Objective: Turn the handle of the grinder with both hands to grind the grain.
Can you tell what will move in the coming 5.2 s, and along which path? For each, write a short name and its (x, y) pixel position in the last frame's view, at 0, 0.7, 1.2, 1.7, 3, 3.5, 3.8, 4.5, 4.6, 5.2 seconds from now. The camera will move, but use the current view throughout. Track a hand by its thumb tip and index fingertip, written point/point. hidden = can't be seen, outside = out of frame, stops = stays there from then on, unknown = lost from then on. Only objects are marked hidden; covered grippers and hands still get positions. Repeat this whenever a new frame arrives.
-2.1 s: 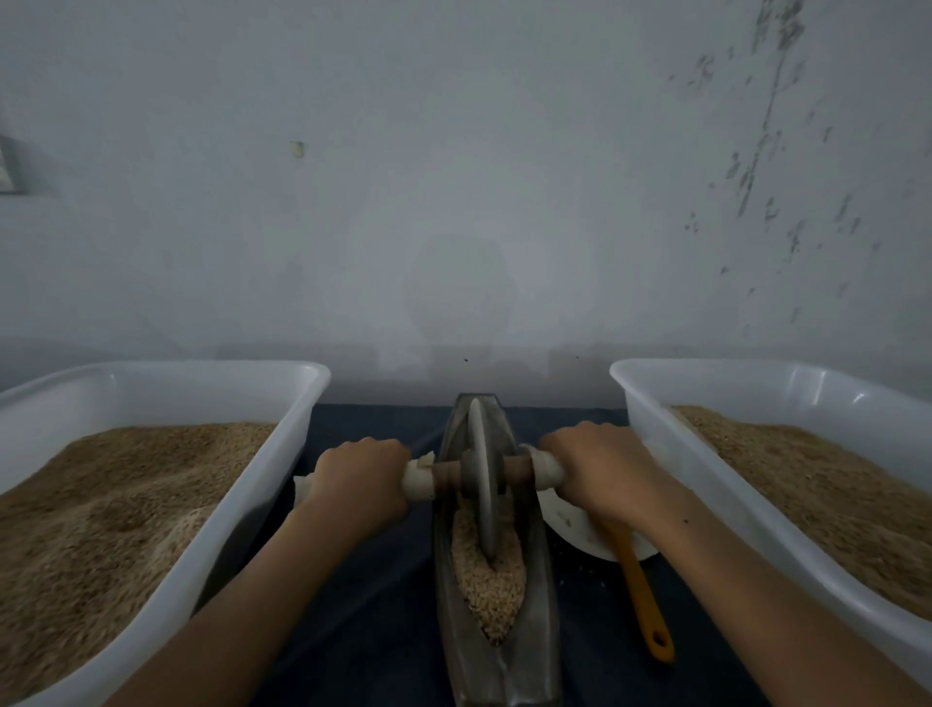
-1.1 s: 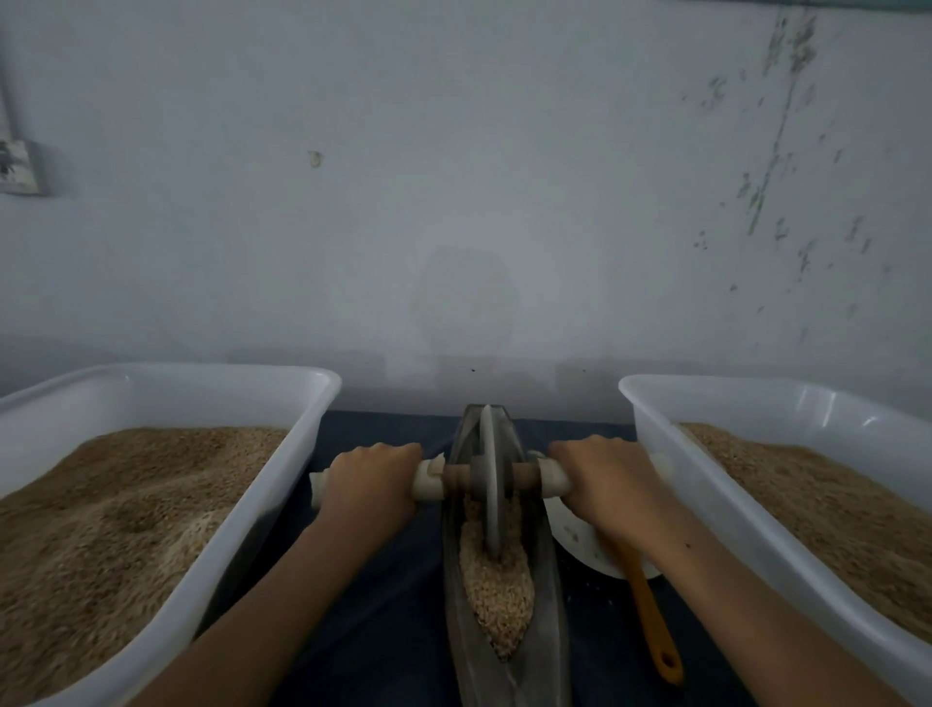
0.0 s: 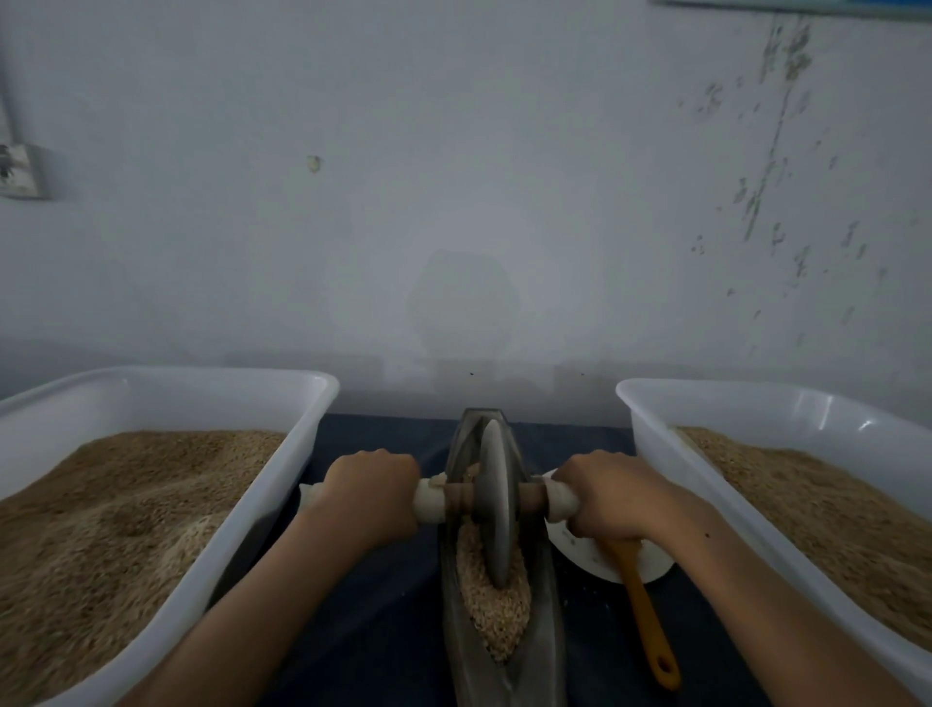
left hand: (410, 508)/(408, 484) (410, 517)/(409, 493) (421, 482)/(416, 474) (412, 506)/(409, 486) (409, 515)/(406, 491) (415, 485)/(415, 471) (410, 498)/(409, 482) (418, 487)/(416, 470) (412, 500)/(408, 479) (412, 504)/(408, 486)
right hand: (568, 520)/(551, 503) (568, 509)/(555, 497) (555, 475)/(555, 479) (567, 527)/(550, 507) (564, 504)/(554, 496) (555, 481)/(553, 484) (564, 493)/(555, 492) (557, 483)/(556, 486) (560, 494)/(554, 494) (553, 480)/(550, 482)

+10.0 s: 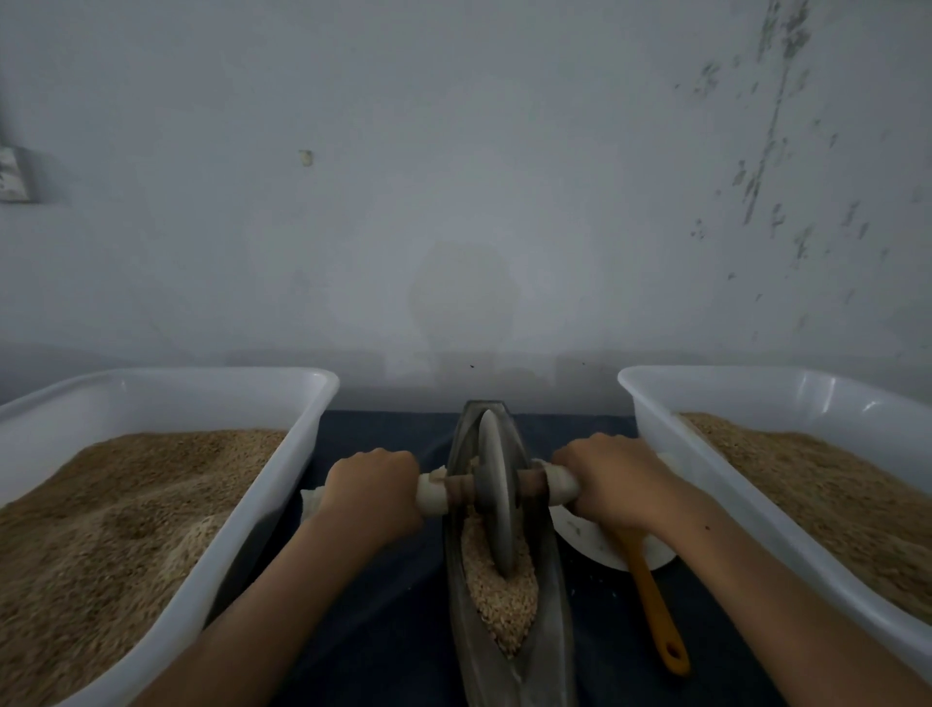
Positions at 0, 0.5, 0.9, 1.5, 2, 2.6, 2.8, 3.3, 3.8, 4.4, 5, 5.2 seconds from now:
left hand: (416, 504)/(410, 483) (415, 489)/(414, 478) (413, 500)/(409, 481) (417, 492)/(413, 476) (418, 483)/(416, 475) (419, 493)/(413, 479) (418, 472)/(417, 465) (415, 510)/(408, 480) (415, 496)/(408, 484) (422, 473)/(417, 461) (424, 473)/(418, 463) (425, 469)/(419, 453)
right hand: (568, 486)/(562, 486) (560, 466)/(557, 469) (570, 509)/(560, 494) (562, 480)/(561, 483) (561, 474)/(557, 476) (571, 516)/(558, 502) (560, 472)/(560, 475) (570, 521)/(559, 501) (556, 473)/(556, 476) (555, 463)/(556, 465) stops

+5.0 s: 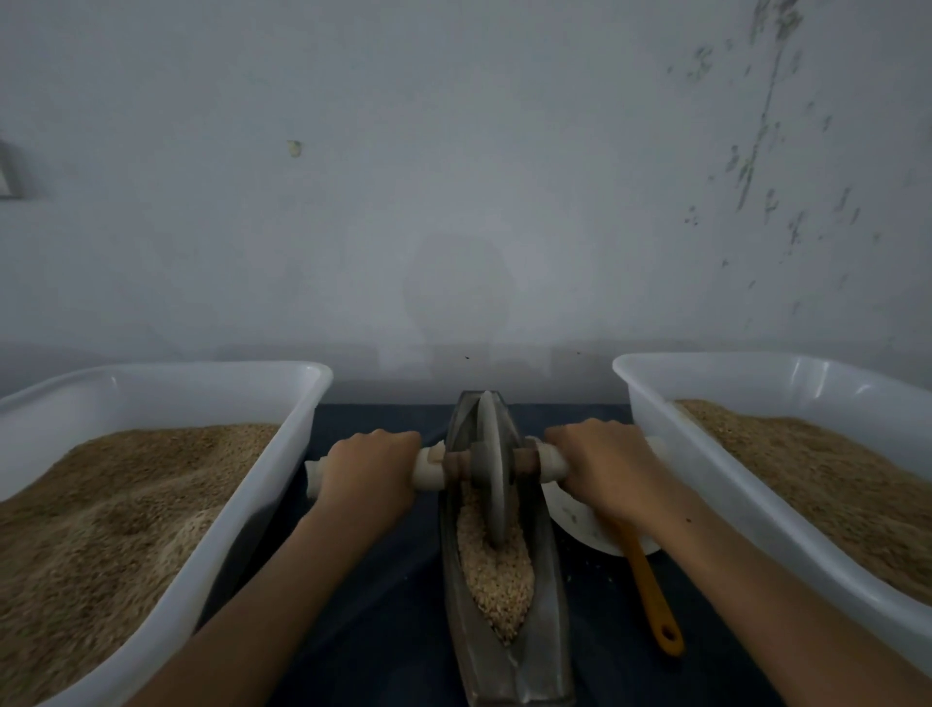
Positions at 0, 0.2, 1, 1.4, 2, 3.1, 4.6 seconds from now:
left hand: (419, 464)/(413, 454) (420, 460)/(414, 444) (418, 468)/(410, 453) (411, 481)/(406, 466) (413, 487)/(408, 467) (414, 471)/(409, 461) (413, 476)/(410, 465)
right hand: (554, 458)/(553, 461) (550, 454)/(552, 458) (556, 471)/(556, 474) (560, 486)/(556, 483) (565, 513)/(553, 492) (552, 464)/(552, 467) (547, 481)/(555, 481)

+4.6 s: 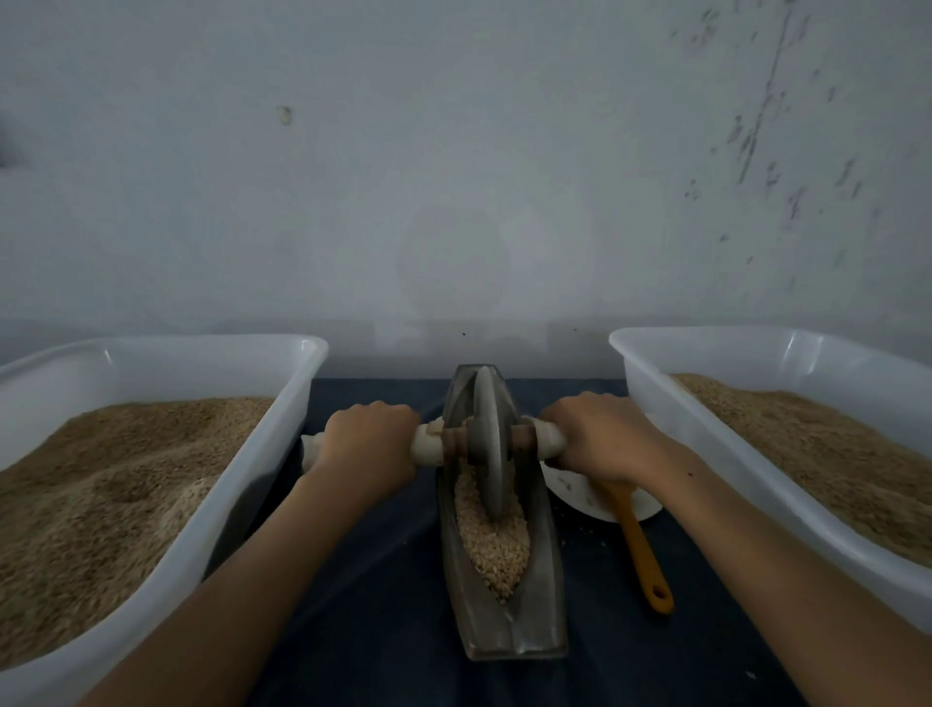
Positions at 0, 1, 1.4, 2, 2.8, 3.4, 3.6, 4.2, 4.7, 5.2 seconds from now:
left hand: (412, 446)/(408, 436) (418, 431)/(412, 418) (414, 454)/(410, 435) (411, 476)/(405, 450) (412, 460)/(405, 443) (410, 458)/(404, 440) (411, 457)/(404, 440) (407, 464)/(401, 441) (412, 442)/(406, 431) (410, 448)/(407, 433)
right hand: (543, 451)/(551, 450) (541, 436)/(546, 439) (553, 475)/(545, 459) (558, 473)/(547, 459) (554, 471)/(547, 457) (558, 478)/(547, 458) (554, 464)/(549, 457) (555, 475)/(548, 456) (544, 432)/(546, 433) (542, 433)/(546, 439)

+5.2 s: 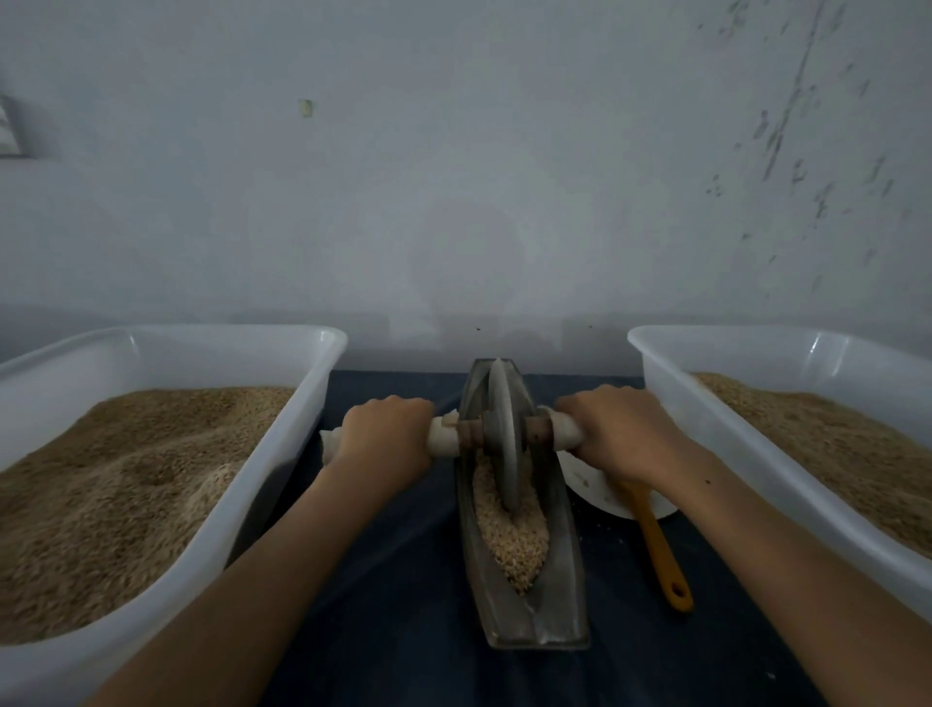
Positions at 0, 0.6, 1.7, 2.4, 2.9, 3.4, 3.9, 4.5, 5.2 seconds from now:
left hand: (427, 440)/(424, 425) (429, 459)/(423, 436) (433, 430)/(427, 423) (429, 436)/(424, 424) (427, 454)/(418, 435) (426, 466)/(419, 435) (430, 433)/(425, 421) stops
right hand: (559, 428)/(563, 434) (572, 472)/(568, 456) (566, 423)/(567, 424) (562, 429)/(567, 434) (568, 445)/(567, 445) (574, 462)/(565, 454) (561, 430)/(565, 431) (565, 431)/(567, 436) (560, 435)/(568, 440)

